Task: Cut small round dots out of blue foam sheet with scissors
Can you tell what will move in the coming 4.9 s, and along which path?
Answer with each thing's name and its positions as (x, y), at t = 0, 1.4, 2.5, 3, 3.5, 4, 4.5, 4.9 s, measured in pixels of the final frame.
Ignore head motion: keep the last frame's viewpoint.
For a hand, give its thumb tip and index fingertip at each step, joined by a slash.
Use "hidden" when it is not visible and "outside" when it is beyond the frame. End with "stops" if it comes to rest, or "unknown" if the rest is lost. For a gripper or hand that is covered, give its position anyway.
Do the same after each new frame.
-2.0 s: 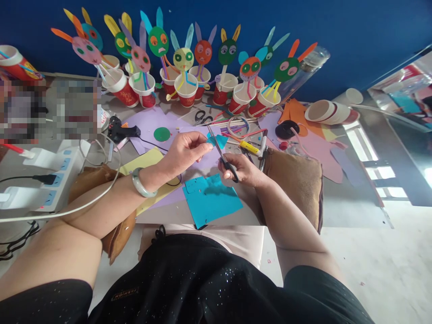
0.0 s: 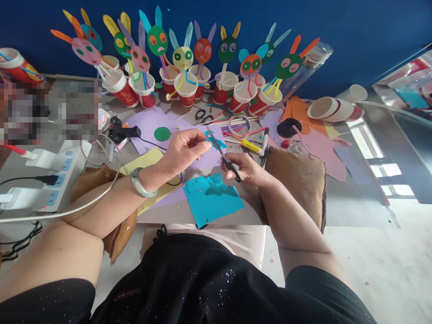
black-handled scissors: (223, 157) (234, 147) (232, 149) (236, 145) (239, 139) (238, 139) (241, 137) (237, 144)
small blue foam piece (round dot): (209, 135) (209, 138) (211, 149) (204, 162) (198, 172) stops
large blue foam sheet: (213, 199) (213, 199) (213, 199) (213, 199) (213, 199) (213, 199) (223, 196) (220, 196)
left hand: (212, 145)/(204, 149) (210, 142)/(203, 147) (208, 150)/(205, 155) (198, 177)/(196, 181) (194, 169)/(193, 172) (201, 181)/(200, 177) (213, 179)/(213, 176) (224, 165)/(225, 164)
right hand: (223, 178)/(230, 171) (233, 165)/(234, 164) (237, 157)/(236, 144) (236, 155)/(240, 144) (239, 150)/(242, 138) (238, 149)/(239, 133) (231, 146)/(241, 138) (215, 156)/(234, 148)

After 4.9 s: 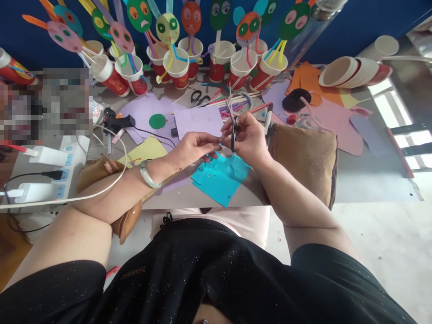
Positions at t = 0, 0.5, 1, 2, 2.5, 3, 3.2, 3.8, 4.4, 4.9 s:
black-handled scissors: (234, 122) (242, 121) (245, 119) (246, 123) (222, 137) (221, 136) stops
small blue foam strip: (220, 146) (215, 139) (218, 137) (215, 138) (202, 116) (202, 116) (204, 119) (206, 122) stops
left hand: (222, 147)/(223, 146) (218, 139)/(215, 139) (215, 138)/(214, 141) (222, 142)/(210, 145) (208, 117)/(198, 124) (208, 117)/(198, 124) (210, 122)/(201, 128) (213, 126)/(203, 131) stops
right hand: (211, 139)/(231, 128) (217, 138)/(231, 122) (217, 137)/(230, 123) (218, 134)/(232, 129) (212, 153)/(220, 147) (215, 152)/(220, 149) (213, 155)/(219, 153) stops

